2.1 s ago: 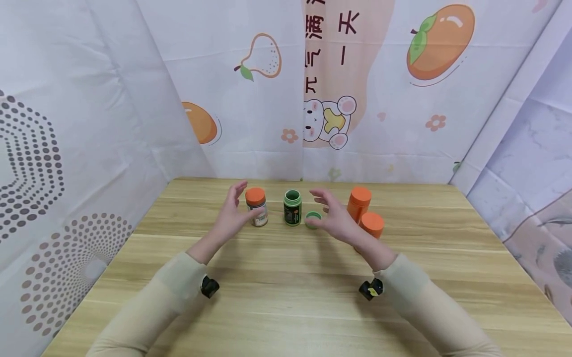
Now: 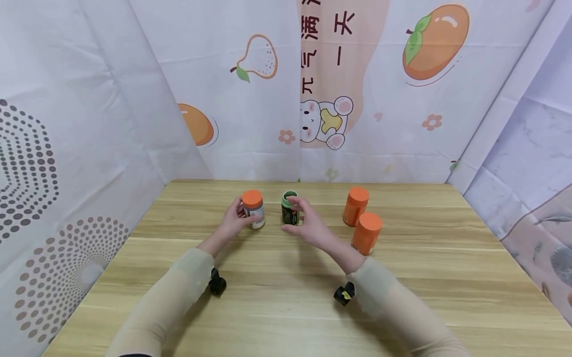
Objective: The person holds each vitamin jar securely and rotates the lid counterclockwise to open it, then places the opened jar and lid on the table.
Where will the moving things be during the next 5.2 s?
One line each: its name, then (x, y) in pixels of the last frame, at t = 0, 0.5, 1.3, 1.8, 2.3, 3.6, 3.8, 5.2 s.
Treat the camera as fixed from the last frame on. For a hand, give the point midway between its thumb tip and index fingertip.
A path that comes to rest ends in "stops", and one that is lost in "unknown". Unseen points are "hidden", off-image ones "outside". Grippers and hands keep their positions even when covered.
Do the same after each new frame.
gray vitamin jar with white label: (255, 215) (253, 218) (252, 224) (257, 227) (260, 229) stops
orange jar lid: (252, 198) (253, 201) (263, 210) (273, 216) (276, 218) (279, 221) stops
left hand: (250, 205) (252, 210) (258, 221) (266, 225) (269, 229) (270, 232) stops
right hand: (282, 213) (275, 207) (262, 211) (265, 216) (267, 222) (272, 219) (273, 221) (272, 216)

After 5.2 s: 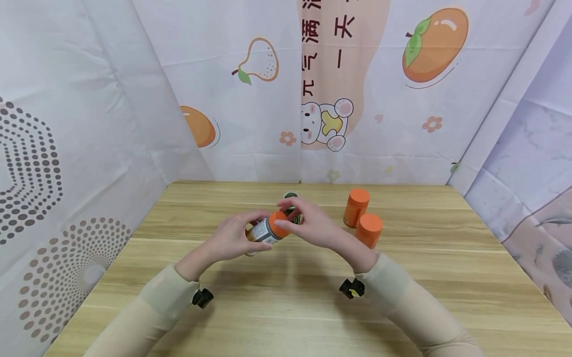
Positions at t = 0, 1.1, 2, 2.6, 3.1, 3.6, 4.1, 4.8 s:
right hand: (273, 217) (274, 228) (274, 222) (275, 226) (276, 229) (275, 219) (274, 224) (275, 228)

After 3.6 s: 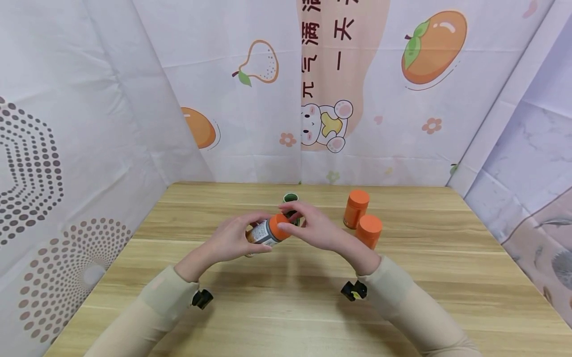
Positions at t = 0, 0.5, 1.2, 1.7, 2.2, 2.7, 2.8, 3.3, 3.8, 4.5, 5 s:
right hand: (275, 220) (274, 225) (274, 229) (273, 225) (274, 224) (275, 228) (275, 228) (274, 221) (274, 223) (274, 230) (273, 231)

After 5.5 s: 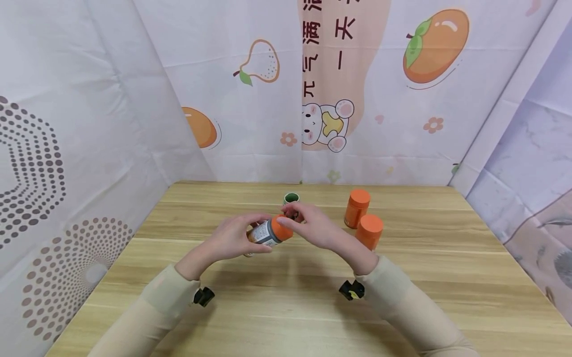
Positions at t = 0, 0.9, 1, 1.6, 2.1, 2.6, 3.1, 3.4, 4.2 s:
right hand: (276, 218) (274, 229) (274, 229) (274, 230) (274, 224) (274, 230) (274, 223) (274, 225) (275, 231)

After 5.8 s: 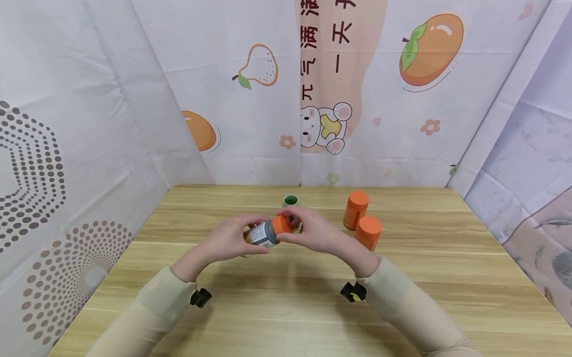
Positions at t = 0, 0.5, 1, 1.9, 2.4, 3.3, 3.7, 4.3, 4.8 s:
gray vitamin jar with white label: (261, 235) (261, 234) (260, 234) (250, 230) (243, 227) stops
orange jar lid: (282, 226) (285, 223) (289, 218) (288, 220) (286, 219) (279, 225) (276, 229) (270, 233) (269, 237)
left hand: (267, 239) (267, 240) (264, 239) (254, 233) (245, 226) (241, 219) stops
right hand: (273, 229) (278, 226) (284, 223) (283, 224) (281, 222) (275, 228) (272, 231) (266, 236) (264, 241)

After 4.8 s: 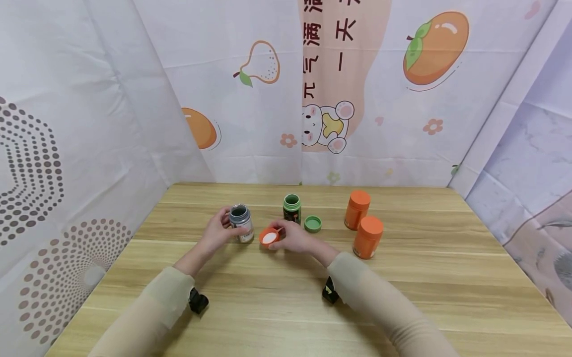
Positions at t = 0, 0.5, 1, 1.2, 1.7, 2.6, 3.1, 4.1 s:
left hand: (240, 220) (238, 221) (238, 222) (239, 223) (239, 223) (234, 223) (230, 218) (276, 216)
right hand: (265, 240) (267, 243) (268, 245) (268, 246) (267, 246) (269, 243) (282, 238) (346, 218)

